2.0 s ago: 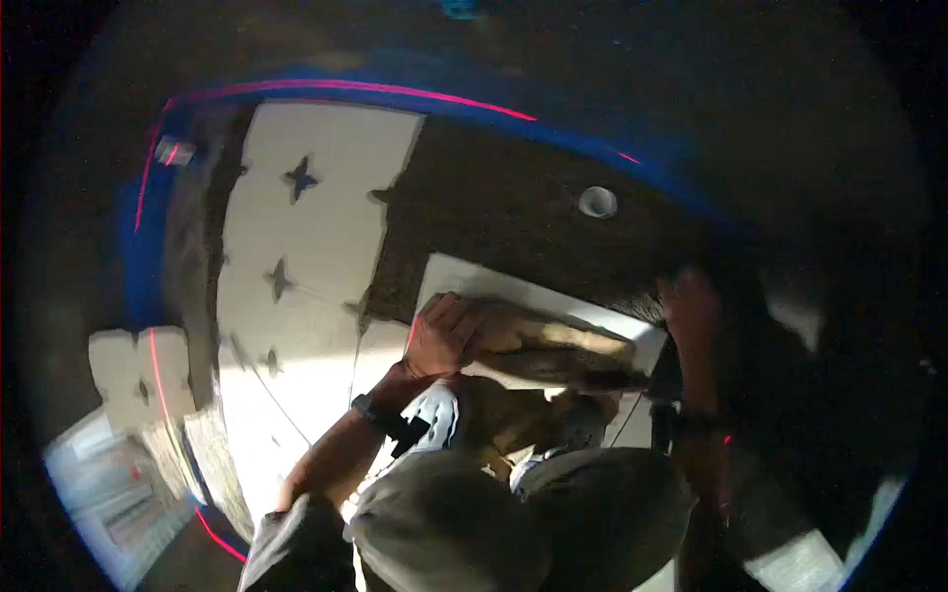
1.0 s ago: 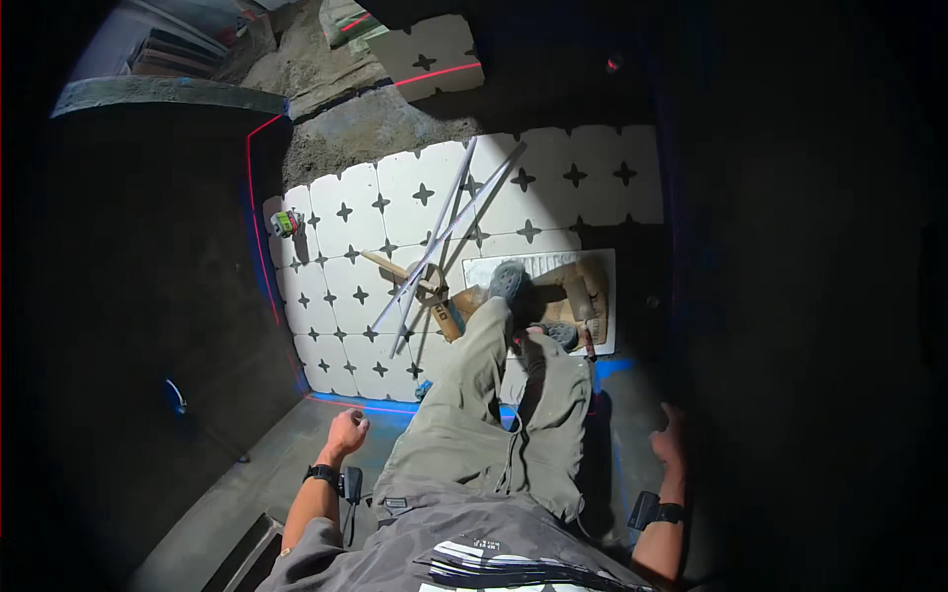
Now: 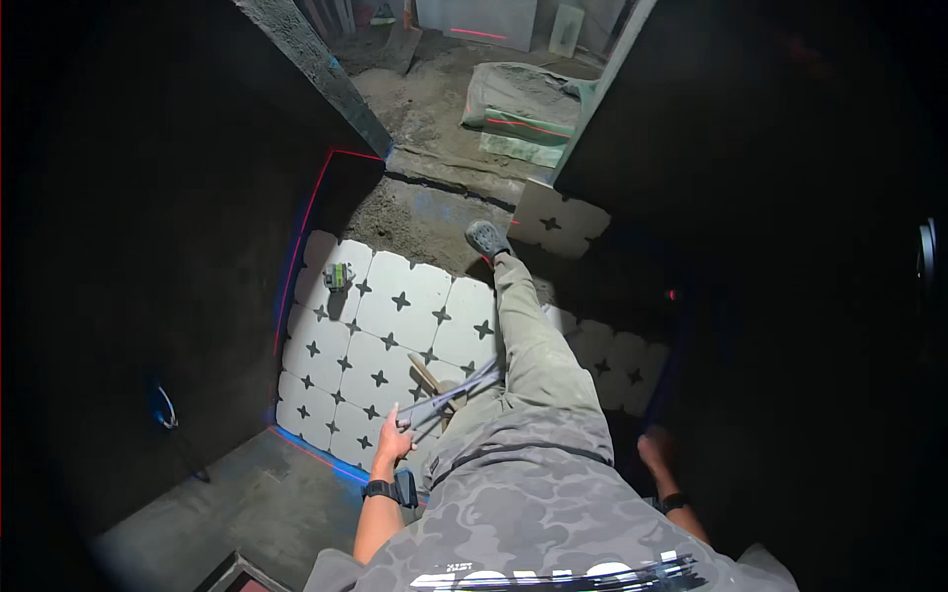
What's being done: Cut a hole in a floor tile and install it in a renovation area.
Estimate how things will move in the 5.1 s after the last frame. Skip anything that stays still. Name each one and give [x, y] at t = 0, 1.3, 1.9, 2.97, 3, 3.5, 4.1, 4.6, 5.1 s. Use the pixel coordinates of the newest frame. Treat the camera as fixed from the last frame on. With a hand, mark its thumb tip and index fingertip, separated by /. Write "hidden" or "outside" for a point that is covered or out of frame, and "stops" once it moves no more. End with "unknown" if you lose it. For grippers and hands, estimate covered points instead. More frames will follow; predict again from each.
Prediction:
white notched tile with black stars: hidden outside outside outside outside outside outside outside [697, 1]
left hand: [412, 430]/[400, 408] outside outside outside outside outside outside [710, 3]/[713, 10] [717, 15]/[718, 16]
right hand: [646, 438]/[648, 439] [473, 129]/[472, 131] [555, 27]/[547, 28] [759, 14]/[756, 14] [761, 11]/[757, 10] outside outside outside outside

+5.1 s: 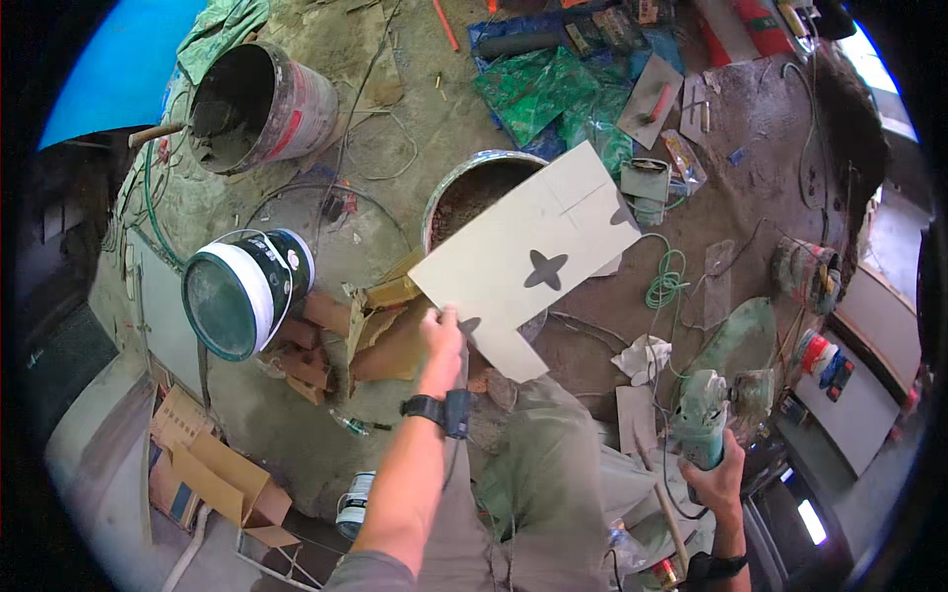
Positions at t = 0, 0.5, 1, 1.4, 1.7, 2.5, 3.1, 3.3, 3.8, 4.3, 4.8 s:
white notched tile with black stars: [526, 252] [509, 261] [498, 259] [510, 268] stops
teal angle grinder with hole saw: [702, 432] [718, 394] [749, 362] [737, 366] [717, 417] [630, 294] [612, 288] [618, 288] [620, 276] [623, 265] [583, 271]
left hand: [450, 304]/[454, 313] [426, 304]/[431, 308] [419, 303]/[424, 306] [652, 382]/[626, 361] [727, 415]/[700, 367] [665, 316]/[621, 304] [650, 316]/[601, 297] [652, 316]/[599, 298] [657, 310]/[612, 294] [623, 283]/[608, 285] [606, 274]/[574, 265]
right hand: [685, 460]/[705, 436] [693, 436]/[701, 404] [721, 416]/[723, 384] [712, 409]/[693, 375] [704, 439]/[682, 408] [612, 307]/[657, 242] [598, 304]/[640, 243] [603, 302]/[649, 244] [609, 290]/[643, 241] [622, 292]/[616, 270] [580, 291]/[580, 271]

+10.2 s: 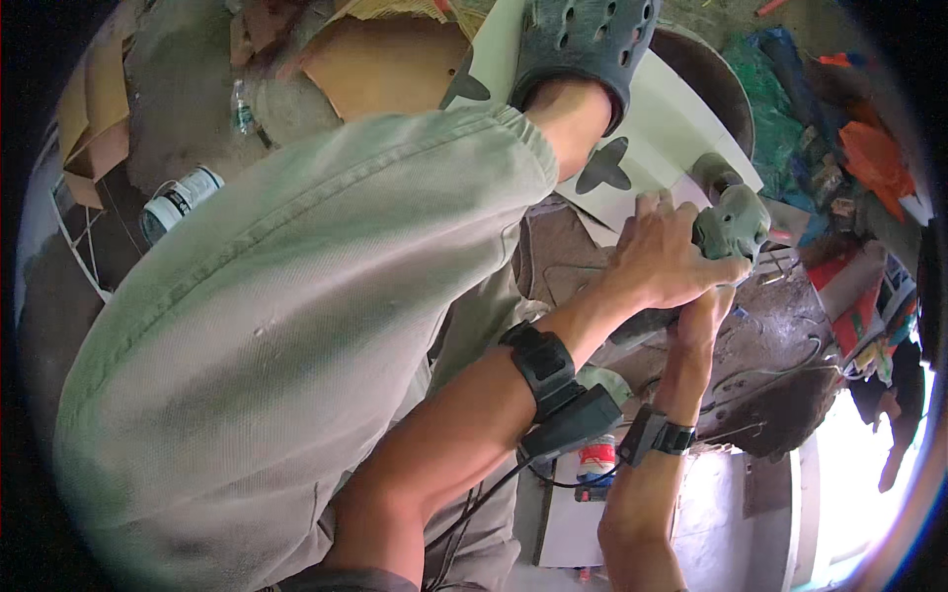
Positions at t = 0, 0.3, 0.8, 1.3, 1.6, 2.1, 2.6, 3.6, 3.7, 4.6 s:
teal angle grinder with hole saw: [721, 244] [719, 247] [720, 241] [744, 217] [748, 207] [759, 212] [751, 209] [741, 221] stops
left hand: [735, 270]/[681, 213] [736, 274]/[680, 222] [733, 269]/[681, 222] [768, 235]/[745, 215] [760, 217]/[729, 197] [785, 223]/[732, 192] [771, 220]/[730, 188] [759, 244]/[722, 210] [758, 244]/[721, 211] [745, 243]/[697, 186]
right hand: [697, 254]/[706, 230] [693, 253]/[701, 232] [694, 248]/[700, 227] [718, 226]/[726, 207] [748, 230]/[737, 224] [754, 239]/[744, 235] [751, 238]/[739, 227] [719, 226]/[723, 202] [721, 225]/[723, 201] [729, 229]/[729, 201]

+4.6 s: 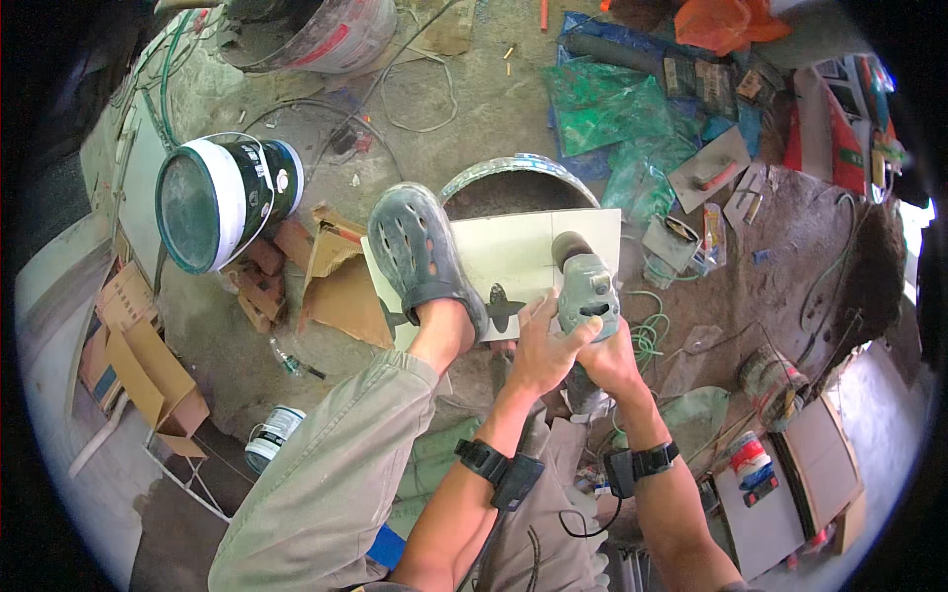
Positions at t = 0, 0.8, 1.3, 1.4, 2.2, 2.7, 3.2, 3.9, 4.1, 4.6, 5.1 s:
left hand: [595, 326]/[562, 294] [597, 325]/[579, 303] [596, 324]/[565, 299] [599, 326]/[558, 297] [594, 328]/[550, 300] [591, 331]/[551, 298] [583, 333]/[548, 296] [580, 325]/[575, 303] [582, 324]/[579, 303] [588, 321]/[572, 294] [584, 320]/[570, 297]

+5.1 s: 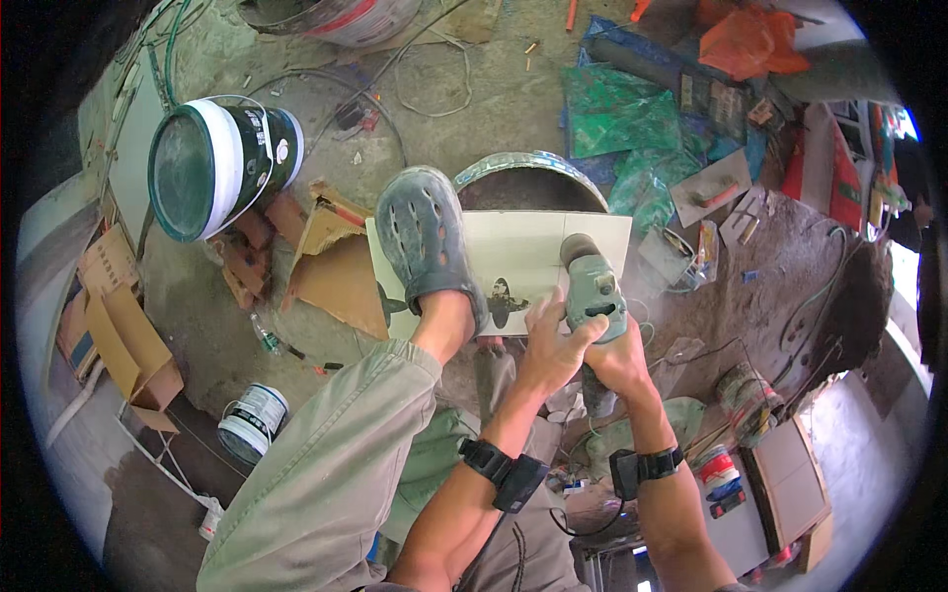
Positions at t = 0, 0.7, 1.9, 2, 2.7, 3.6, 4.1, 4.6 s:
left hand: [593, 321]/[579, 297] [602, 324]/[592, 310] [610, 322]/[591, 302] [608, 321]/[589, 300] [612, 325]/[590, 304] [602, 334]/[564, 299] stops

